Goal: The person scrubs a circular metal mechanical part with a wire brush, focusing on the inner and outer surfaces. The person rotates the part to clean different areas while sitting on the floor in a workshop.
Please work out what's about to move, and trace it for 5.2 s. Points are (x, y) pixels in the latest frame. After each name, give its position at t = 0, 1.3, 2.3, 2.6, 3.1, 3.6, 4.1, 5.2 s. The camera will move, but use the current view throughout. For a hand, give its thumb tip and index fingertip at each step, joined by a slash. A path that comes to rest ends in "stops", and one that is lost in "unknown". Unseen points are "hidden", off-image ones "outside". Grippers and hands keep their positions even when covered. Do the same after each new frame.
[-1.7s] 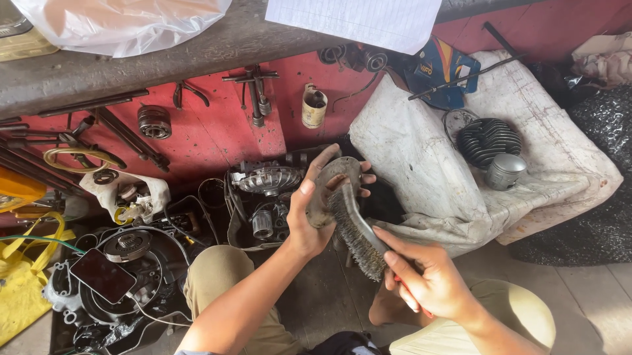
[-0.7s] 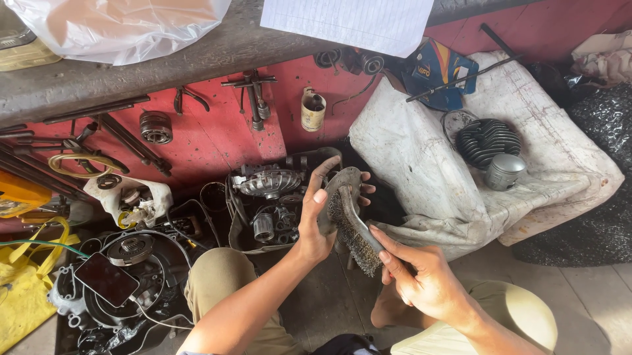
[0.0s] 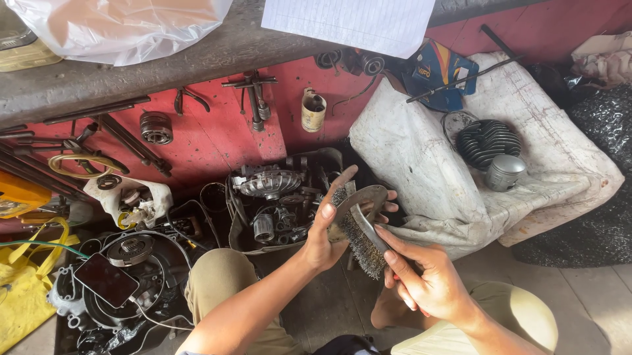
circular metal ring plate: (357, 209) (323, 194) (326, 192) (333, 195) (326, 200) (323, 197) (322, 193) (324, 189)
wire brush with red handle: (372, 245) (372, 250) (383, 246) (379, 247) (396, 251) (399, 245) (400, 240) (400, 233)
left hand: (333, 207)/(358, 168) (301, 183)/(342, 155) (302, 166)/(347, 159) (308, 168)/(362, 159) (297, 178)/(354, 170) (296, 172)/(354, 160) (295, 168)/(349, 155) (299, 166)/(347, 153)
right hand: (390, 258)/(375, 230) (393, 263)/(376, 236) (404, 259)/(389, 229) (398, 262)/(385, 233) (419, 256)/(396, 228) (422, 251)/(402, 224) (423, 246)/(402, 220) (422, 246)/(410, 216)

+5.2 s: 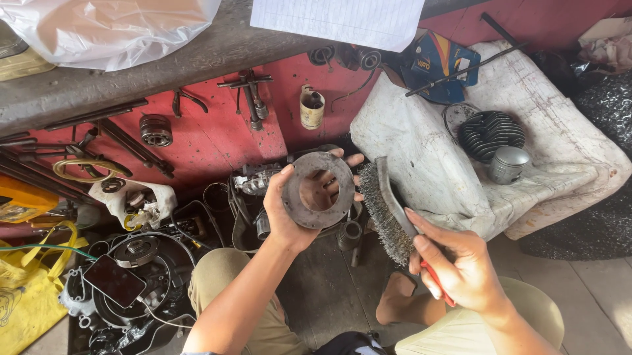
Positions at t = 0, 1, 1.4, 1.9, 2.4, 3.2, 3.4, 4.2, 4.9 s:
circular metal ring plate: (318, 189) (316, 190) (311, 188) (310, 190) (313, 195) (304, 191) (314, 198) (298, 193) (317, 204)
wire brush with red handle: (397, 231) (378, 243) (373, 243) (365, 246) (358, 238) (357, 239) (357, 239) (356, 241) (366, 236)
left hand: (292, 167)/(341, 152) (290, 167)/(340, 153) (283, 166)/(327, 151) (286, 168)/(327, 155) (289, 175)/(320, 163) (278, 173)/(309, 160) (286, 177)/(316, 165) (270, 179)/(300, 160) (297, 184)/(322, 170)
right hand: (420, 244)/(408, 214) (397, 255)/(384, 228) (392, 255)/(379, 229) (385, 259)/(371, 233) (374, 257)/(366, 227) (374, 258)/(365, 230) (376, 258)/(366, 229) (376, 259)/(365, 232) (381, 252)/(375, 228)

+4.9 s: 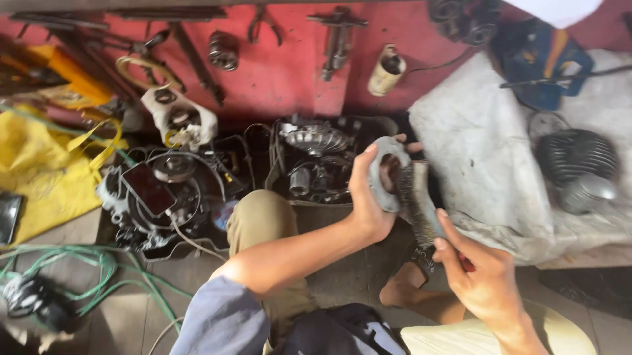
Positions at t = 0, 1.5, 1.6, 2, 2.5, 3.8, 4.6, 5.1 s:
circular metal ring plate: (387, 175) (407, 190) (405, 188) (402, 180) (392, 197) (392, 176) (390, 196) (364, 202)
wire brush with red handle: (428, 222) (439, 226) (437, 227) (432, 231) (424, 225) (417, 223) (416, 232) (403, 244)
left hand: (374, 147)/(404, 140) (393, 158)/(414, 154) (387, 155)/(410, 146) (386, 150)/(409, 143) (392, 161)/(412, 162) (383, 145)/(416, 152) (380, 162)/(416, 167) (349, 168)/(389, 171)
right hand: (439, 243)/(442, 217) (447, 248)/(450, 221) (447, 250)/(450, 221) (445, 254)/(446, 222) (432, 243)/(438, 216) (430, 251)/(431, 215) (428, 256)/(428, 220) (416, 267)/(411, 229)

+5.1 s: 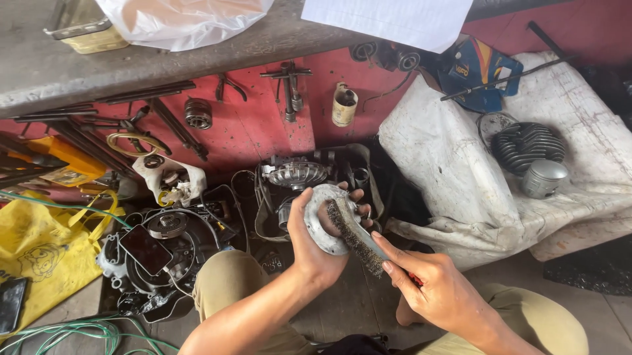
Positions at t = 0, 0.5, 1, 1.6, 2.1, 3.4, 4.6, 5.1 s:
circular metal ring plate: (329, 218) (339, 205) (349, 198) (344, 198) (341, 193) (344, 199) (344, 202) (331, 192)
wire brush with red handle: (370, 250) (373, 233) (386, 234) (380, 234) (381, 235) stops
left hand: (310, 191)/(345, 187) (330, 176)/(357, 180) (337, 173)/(367, 167) (331, 175)/(362, 167) (324, 170)/(357, 163) (331, 181)/(356, 168) (332, 184)/(355, 169) (312, 180)/(337, 158)
right hand: (387, 270)/(374, 235) (390, 253)/(380, 220) (404, 255)/(394, 222) (400, 253)/(391, 223) (401, 256)/(392, 226) (399, 259)/(393, 227) (400, 258)/(394, 225) (401, 263)/(394, 230)

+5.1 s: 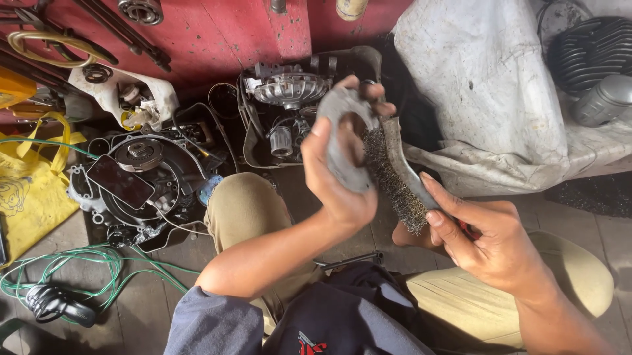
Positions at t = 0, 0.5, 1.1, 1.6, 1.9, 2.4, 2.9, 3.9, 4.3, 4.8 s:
circular metal ring plate: (348, 139) (345, 135) (354, 143) (351, 141) (347, 140) (352, 142) (368, 147) (428, 192) (418, 190) (412, 185)
wire brush with red handle: (408, 194) (407, 196) (410, 194) (411, 195) (409, 197) (411, 194) (421, 188) (482, 135) (467, 134) (455, 138)
left hand: (320, 123)/(356, 83) (313, 115)/(352, 83) (332, 121)/(364, 92) (324, 118)/(360, 89) (319, 124)/(356, 83) (327, 122)/(360, 90) (345, 116)/(386, 97) (437, 158)/(476, 172) (426, 153)/(460, 175) (417, 148)/(461, 168)
right hand: (430, 225)/(425, 184) (430, 225)/(425, 186) (429, 222)/(425, 182) (433, 224)/(427, 182) (430, 223)/(426, 185) (433, 220)/(427, 180) (439, 215)/(439, 178) (494, 168)/(511, 128) (480, 167)/(490, 131) (469, 169)/(477, 134)

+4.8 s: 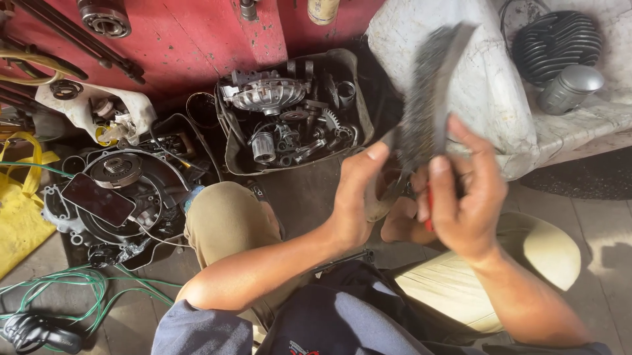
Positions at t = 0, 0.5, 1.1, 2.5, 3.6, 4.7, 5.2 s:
circular metal ring plate: (385, 181) (384, 181) (374, 187) (304, 142) (307, 146) (328, 153) (327, 153)
wire brush with red handle: (425, 133) (427, 133) (403, 157) (388, 225) (382, 218) (381, 210) (382, 212)
left hand: (387, 145)/(431, 162) (387, 147)/(426, 163) (376, 140)/(381, 173) (279, 98)/(295, 95) (290, 101)/(301, 98) (322, 105)/(327, 115) (320, 106)/(328, 115)
right hand: (440, 162)/(445, 128) (441, 159)/(446, 125) (418, 179)/(422, 145) (420, 237)/(398, 207) (414, 231)/(398, 201) (408, 222)/(392, 193) (407, 224)/(391, 194)

